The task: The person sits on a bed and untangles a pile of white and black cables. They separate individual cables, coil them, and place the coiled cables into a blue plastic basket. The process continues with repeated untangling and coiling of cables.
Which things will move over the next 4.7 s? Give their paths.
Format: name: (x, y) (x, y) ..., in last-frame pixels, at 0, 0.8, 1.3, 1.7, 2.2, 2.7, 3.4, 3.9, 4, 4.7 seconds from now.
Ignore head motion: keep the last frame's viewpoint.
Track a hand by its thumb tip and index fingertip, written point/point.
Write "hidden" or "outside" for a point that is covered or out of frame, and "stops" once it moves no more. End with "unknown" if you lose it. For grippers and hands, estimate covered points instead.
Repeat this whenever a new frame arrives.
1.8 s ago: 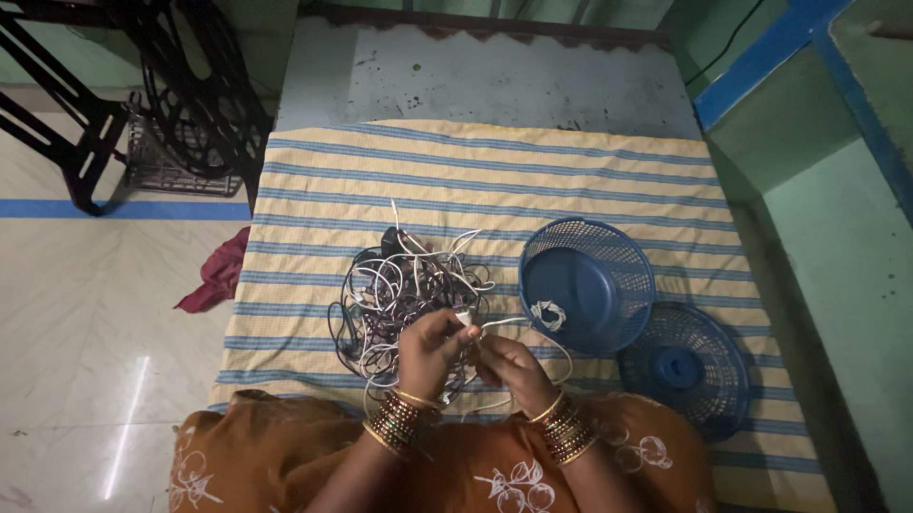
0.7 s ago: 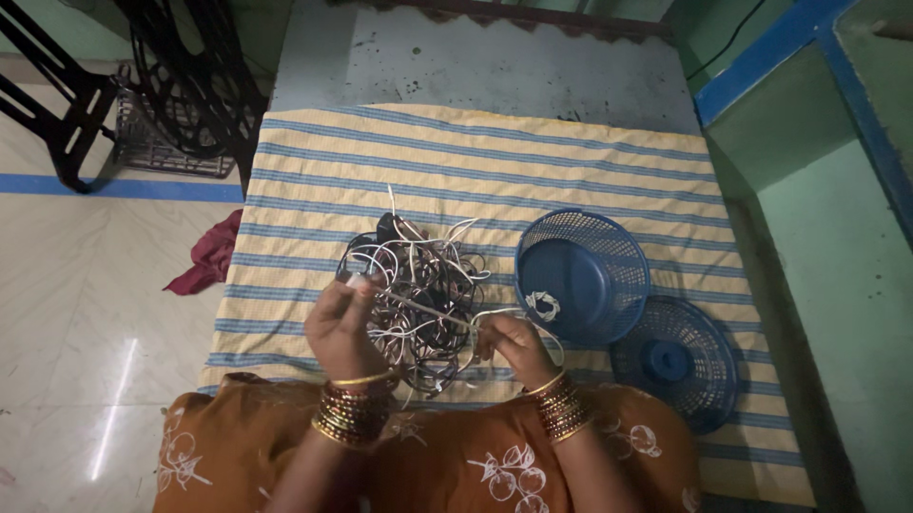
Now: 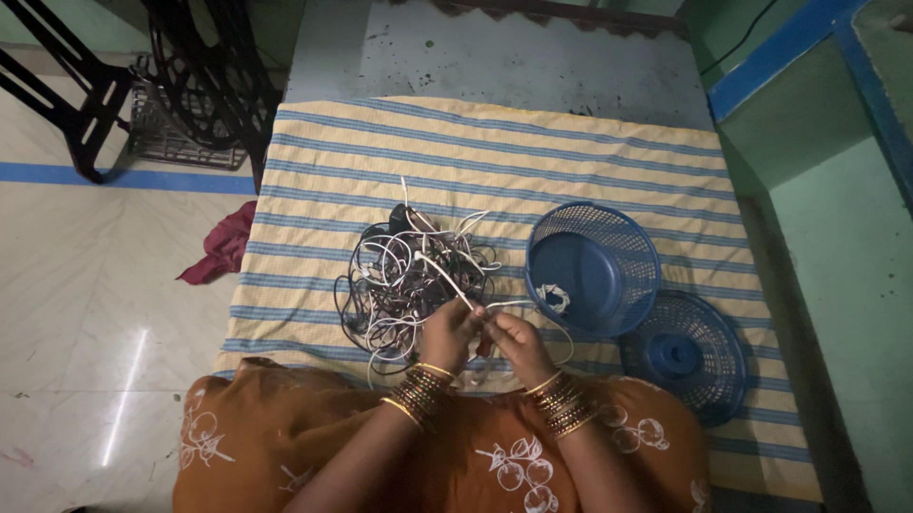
white charging cable: (482, 312) (461, 319) (439, 316) (403, 331) (440, 320) (403, 323) (473, 338) (431, 294) (421, 277) (379, 332)
left hand: (480, 313)/(477, 317) (424, 266)/(425, 276) (521, 382)/(503, 349) (505, 362)/(478, 369) (377, 289)/(370, 330) (481, 329)/(494, 312) (453, 324)/(444, 356) (348, 271)/(348, 279) (360, 266)/(348, 266) (493, 329)/(472, 352)
right hand: (489, 327)/(479, 334) (502, 359)/(500, 370) (525, 373)/(512, 372) (499, 367)/(495, 373) (535, 332)/(529, 335) (514, 336)/(515, 339) (540, 330)/(535, 330) (557, 312)/(554, 321) (555, 313)/(550, 320) (511, 334)/(512, 343)

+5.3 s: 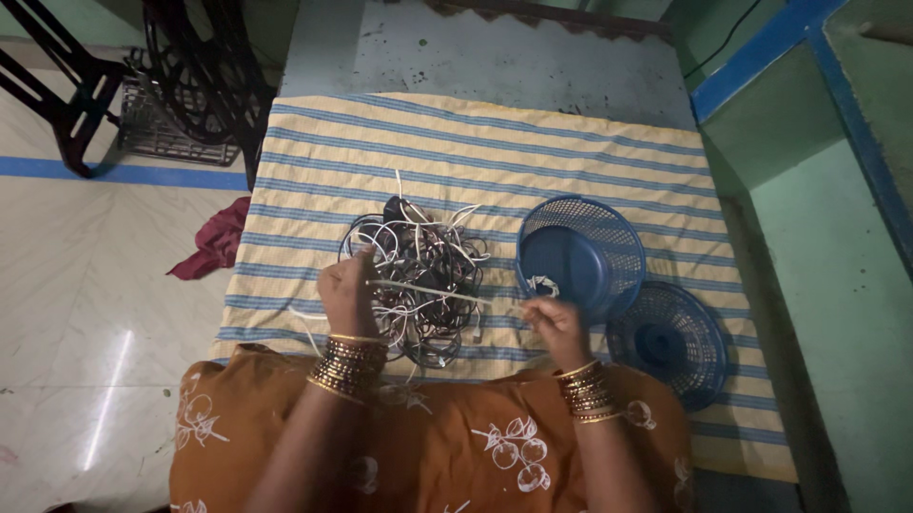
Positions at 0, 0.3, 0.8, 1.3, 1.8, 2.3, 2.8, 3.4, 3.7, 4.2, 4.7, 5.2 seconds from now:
white charging cable: (407, 286) (415, 278) (398, 257) (396, 257) (399, 258) (401, 259) (400, 263) (467, 268) (370, 314) (381, 315) (483, 303) (470, 331)
left hand: (369, 251)/(369, 282) (378, 232)/(372, 246) (497, 332)/(495, 316) (489, 312)/(481, 310) (487, 320)/(482, 322) (492, 319)/(486, 318) (490, 324)/(482, 324) (430, 273)/(419, 280) (449, 309)/(459, 304) (473, 321)/(469, 324) (444, 318)/(434, 322) (466, 324)/(460, 325)
right hand: (529, 308)/(523, 310) (510, 331)/(503, 338) (505, 315)/(502, 333) (519, 314)/(509, 314) (524, 316)/(518, 319) (524, 318)/(520, 321) (503, 322)/(504, 326) (582, 301)/(575, 304) (509, 320)/(512, 302) (487, 324)/(488, 323) (551, 294)/(543, 294) (470, 331)/(469, 318)

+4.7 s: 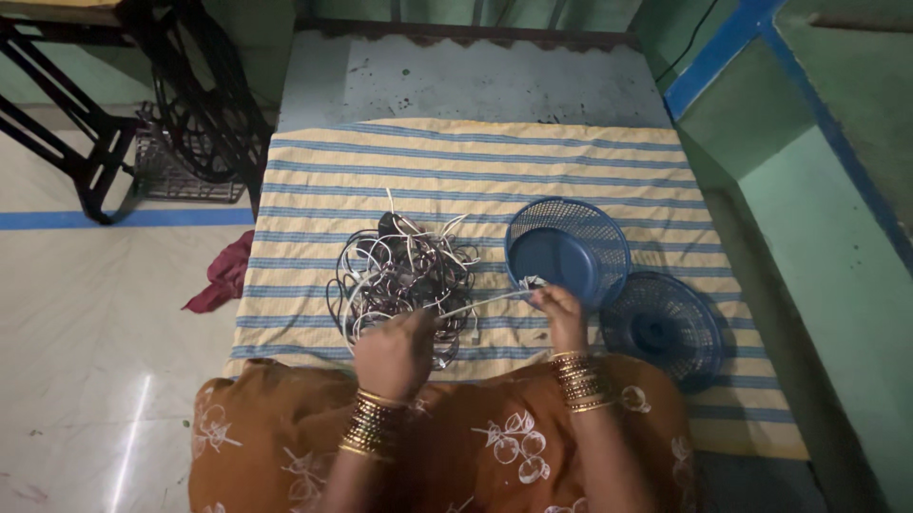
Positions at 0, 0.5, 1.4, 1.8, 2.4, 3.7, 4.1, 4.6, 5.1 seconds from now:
white charging cable: (471, 305) (460, 331) (471, 289) (511, 321) (522, 319) (491, 314) (492, 316) (485, 325) (482, 322)
left hand: (432, 319)/(422, 323) (454, 325)/(449, 326) (411, 299)/(404, 308) (453, 329)/(455, 327) (443, 313)/(440, 310) (466, 323)/(452, 325) (469, 336)/(482, 342) (465, 332)/(456, 326) (460, 328)/(458, 325)
right hand: (537, 293)/(530, 294) (460, 333)/(459, 320) (509, 314)/(520, 289) (461, 341)/(461, 326) (608, 335)/(599, 339) (516, 313)/(512, 311) (518, 304)/(512, 302) (499, 316)/(500, 309) (503, 316)/(502, 312)

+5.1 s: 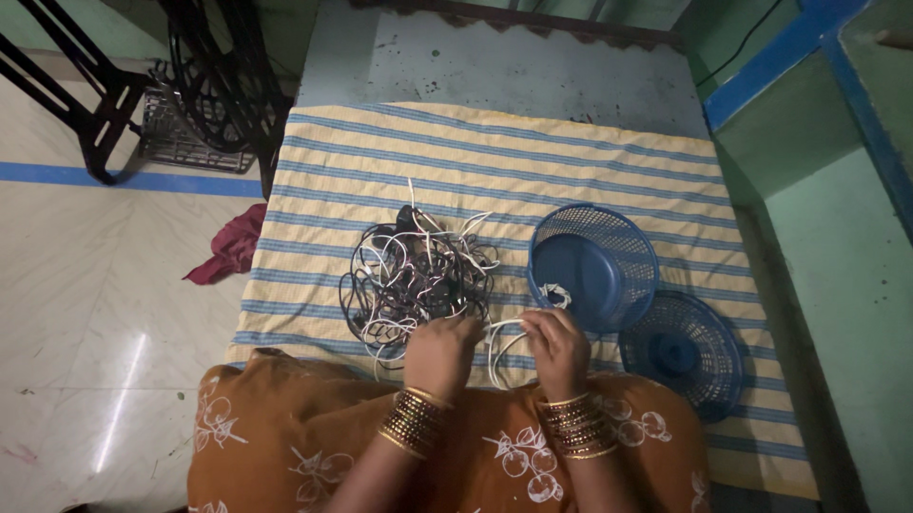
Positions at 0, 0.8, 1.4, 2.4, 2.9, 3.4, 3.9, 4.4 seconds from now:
white charging cable: (504, 328) (517, 326) (510, 331) (501, 338) (503, 327) (483, 331) (481, 326) (472, 317)
left hand: (481, 332)/(478, 329) (480, 330)/(491, 315) (471, 319)/(469, 313) (490, 343)/(504, 356) (474, 323)/(490, 299) (467, 314)/(479, 306) (466, 316)/(482, 296) (470, 314)/(481, 298)
right hand: (525, 323)/(525, 318) (484, 348)/(474, 333) (487, 359)/(488, 368) (511, 334)/(503, 339) (473, 361)/(463, 347) (478, 362)/(485, 363) (475, 360)/(490, 364) (473, 367)/(485, 372)

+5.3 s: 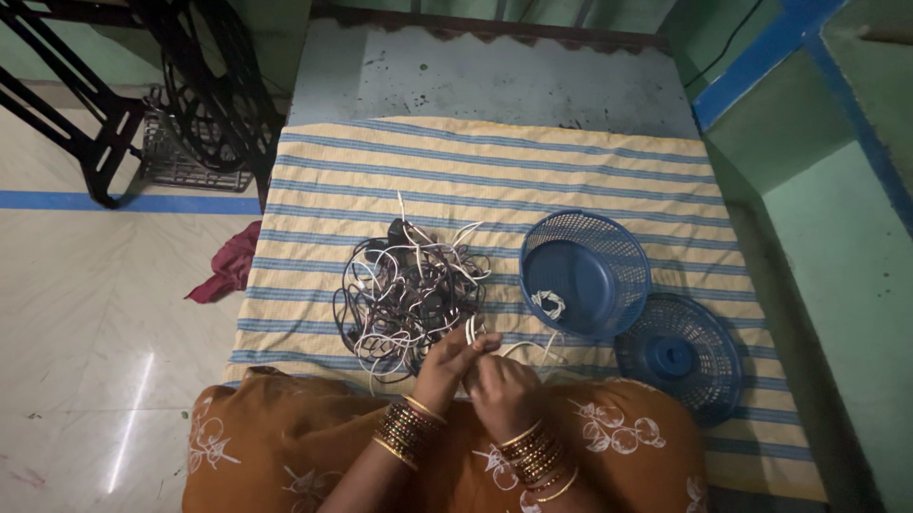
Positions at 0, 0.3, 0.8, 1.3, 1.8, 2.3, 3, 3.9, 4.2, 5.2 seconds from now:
white charging cable: (474, 335) (463, 333) (478, 339) (500, 370) (483, 349) (484, 346) (491, 358) (449, 322) (473, 329) (488, 358)
left hand: (476, 343)/(481, 318) (459, 331)/(470, 313) (471, 343)/(489, 349) (494, 374)/(522, 386) (474, 354)/(498, 353) (471, 352)/(489, 356) (493, 372)/(514, 351) (406, 316)/(452, 283) (459, 338)/(490, 323) (495, 385)/(512, 353)
right hand: (475, 363)/(483, 368) (472, 381)/(479, 373) (482, 357)/(479, 333) (509, 344)/(506, 345) (500, 357)/(486, 356) (499, 348)/(490, 346) (505, 349)/(497, 347) (462, 377)/(471, 383) (478, 369)/(478, 367) (501, 350)/(496, 351)

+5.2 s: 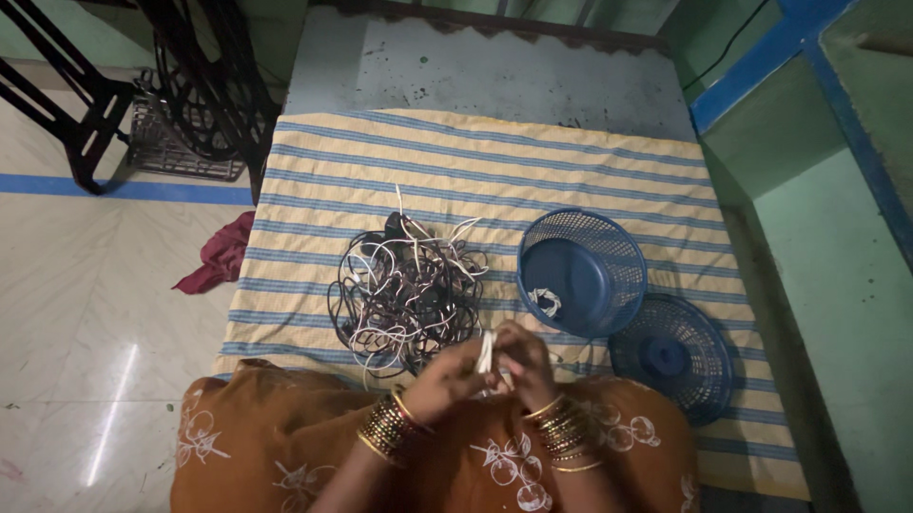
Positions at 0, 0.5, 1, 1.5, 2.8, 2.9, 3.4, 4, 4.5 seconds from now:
white charging cable: (486, 352) (434, 310) (455, 316) (486, 344) (442, 315) (451, 319) (493, 366) (485, 349) (486, 345)
left hand: (494, 379)/(512, 348) (416, 312)/(443, 273) (440, 327)/(470, 304) (488, 360)/(488, 369) (457, 333)/(453, 284) (461, 343)/(465, 301) (493, 391)/(489, 380) (482, 354)/(490, 369) (487, 355)/(496, 358)
right hand: (499, 344)/(494, 345) (465, 364)/(464, 366) (472, 366)/(478, 369) (494, 349)/(501, 345) (466, 380)/(475, 389) (473, 381)/(484, 391) (502, 362)/(520, 358) (500, 338)/(491, 344) (501, 328)/(494, 337)

